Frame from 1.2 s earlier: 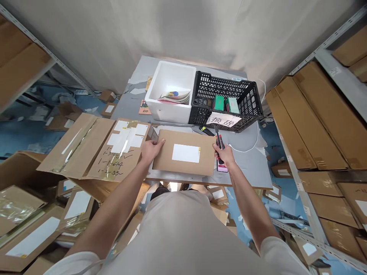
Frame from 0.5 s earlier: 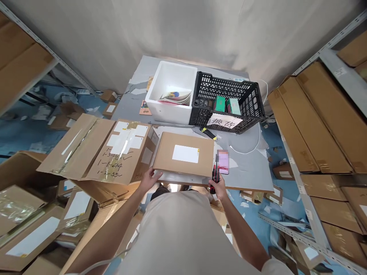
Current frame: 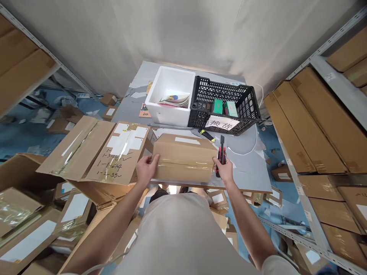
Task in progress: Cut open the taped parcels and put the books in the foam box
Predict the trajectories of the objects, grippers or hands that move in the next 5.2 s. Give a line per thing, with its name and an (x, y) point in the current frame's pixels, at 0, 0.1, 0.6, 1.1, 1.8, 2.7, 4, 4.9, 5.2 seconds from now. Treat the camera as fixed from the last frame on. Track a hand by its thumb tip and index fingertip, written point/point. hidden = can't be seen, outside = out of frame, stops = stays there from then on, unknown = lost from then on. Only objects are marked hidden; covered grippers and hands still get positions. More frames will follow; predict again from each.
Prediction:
taped cardboard parcel with white label: (183, 159) (184, 158) (182, 154) (180, 154) (183, 154) (183, 152) (184, 151) (181, 154) (183, 154)
red and black utility knife: (221, 154) (220, 149) (186, 143) (170, 146) (239, 163) (223, 163) (213, 173) (200, 187) (195, 193)
left hand: (158, 156)/(155, 160) (159, 149)/(157, 156) (173, 166)/(171, 154) (173, 165)/(171, 154) (173, 165)/(171, 154) (185, 172)/(177, 149) (164, 133)/(161, 130) (164, 156)/(163, 151) (181, 135)/(180, 122)
right hand: (214, 159)/(217, 161) (212, 153)/(216, 156) (193, 151)/(187, 142) (178, 150)/(166, 147) (248, 170)/(234, 161) (225, 169)/(223, 160) (213, 173)/(212, 168) unknown

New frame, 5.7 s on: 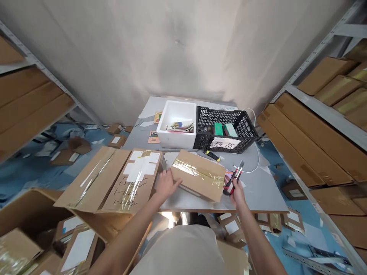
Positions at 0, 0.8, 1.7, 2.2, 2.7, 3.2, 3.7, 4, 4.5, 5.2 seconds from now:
taped cardboard parcel with white label: (198, 175) (193, 172) (193, 173) (192, 170) (193, 171) (192, 171) (193, 167) (194, 166) (192, 168) (188, 175)
red and black utility knife: (233, 179) (229, 188) (236, 190) (233, 193) (222, 183) (220, 190) stops
left hand: (180, 177)/(171, 168) (194, 191)/(186, 168) (196, 191)/(186, 166) (196, 188)/(185, 165) (190, 188)/(187, 174) (191, 188)/(189, 177) (192, 190)/(186, 172) (183, 168)/(178, 157) (180, 163)/(176, 147) (161, 166)/(175, 141)
right hand: (232, 178)/(231, 176) (229, 187)/(229, 177) (231, 187)/(229, 176) (233, 193)/(230, 182) (221, 189)/(223, 181) (216, 173)/(219, 162) (210, 144)/(212, 141) (212, 148)/(215, 143) (219, 192)/(212, 188) (211, 213)/(210, 197)

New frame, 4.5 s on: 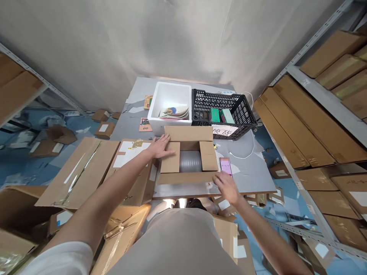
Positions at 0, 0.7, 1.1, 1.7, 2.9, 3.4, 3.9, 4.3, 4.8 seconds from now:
taped cardboard parcel with white label: (188, 157) (186, 170) (184, 166) (175, 154) (184, 173) stops
white foam wrapping sheet: (190, 161) (190, 161) (190, 161) (178, 162) (212, 116) (193, 149) (172, 150) (131, 150) (120, 160)
black book with fantasy cover: hidden hidden hidden hidden (176, 135) (162, 121) (172, 167) (202, 156) (174, 179)
left hand: (175, 153)/(171, 137) (155, 157)/(169, 130) (157, 159)/(170, 139) (162, 162)/(171, 137) (166, 153)/(160, 132) (160, 152)/(160, 141) (134, 147)/(143, 147) (108, 163)/(103, 151) (125, 155)/(160, 156)
right hand: (216, 181)/(210, 177) (208, 201)/(207, 186) (210, 200)/(207, 186) (184, 162)/(179, 162) (235, 129)/(241, 121) unknown

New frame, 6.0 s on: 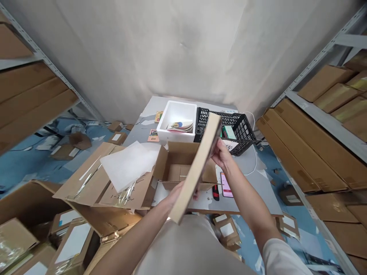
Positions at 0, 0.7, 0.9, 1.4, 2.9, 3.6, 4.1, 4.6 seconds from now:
taped cardboard parcel with white label: (181, 168) (181, 168) (181, 168) (181, 168) (181, 168) (181, 168) (174, 160) (235, 176)
white foam wrapping sheet: (130, 164) (130, 164) (130, 164) (130, 164) (133, 161) (145, 159) (161, 155) (174, 145)
black book with fantasy cover: (197, 167) (197, 165) (197, 167) (183, 160) (181, 127) (184, 125) stops
right hand: (217, 137)/(210, 132) (230, 138)/(222, 137) (232, 138)/(218, 135) (204, 134)/(203, 134) (186, 117)/(185, 117) (228, 184)/(230, 181) (205, 189)/(209, 182) (252, 227)/(265, 221)

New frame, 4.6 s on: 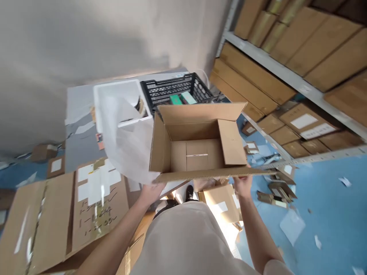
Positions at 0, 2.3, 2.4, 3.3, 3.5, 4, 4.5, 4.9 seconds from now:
taped cardboard parcel with handwriting: (102, 202) (108, 196) (108, 196) (160, 162) (160, 161) (160, 160) (160, 162) (162, 162)
left hand: (167, 180)/(162, 185) (94, 235)/(108, 223) (93, 235)/(106, 221) (134, 178)/(126, 168) (134, 177)/(127, 168) (141, 187)/(137, 181) (130, 171)/(136, 175) (134, 186)/(133, 179)
right hand: (231, 170)/(238, 160) (119, 160)/(119, 152) (112, 158)/(113, 153) (186, 165)/(189, 161) (187, 164)/(189, 159) (186, 165)/(186, 161) (183, 150)/(184, 155) (190, 162)/(189, 157)

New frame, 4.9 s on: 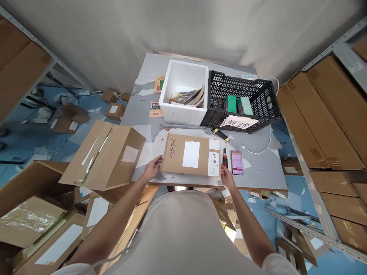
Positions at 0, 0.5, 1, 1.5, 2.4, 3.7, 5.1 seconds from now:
red and black utility knife: (225, 160) (225, 160) (225, 160) (225, 160) (225, 160) (225, 160) (179, 139)
taped cardboard parcel with handwriting: (191, 155) (192, 152) (191, 150) (191, 149) (191, 155) (192, 148) (191, 145)
left hand: (164, 164)/(165, 157) (166, 166)/(166, 162) (167, 144)/(166, 151) (163, 162)/(164, 152) (167, 145)/(165, 153) (174, 151)/(165, 142) (180, 156)/(182, 148)
right hand: (218, 172)/(218, 165) (217, 171)/(216, 170) (220, 151)/(220, 158) (217, 169)/(216, 159) (218, 151)/(215, 157) (216, 147)/(218, 156) (190, 143)/(177, 141)

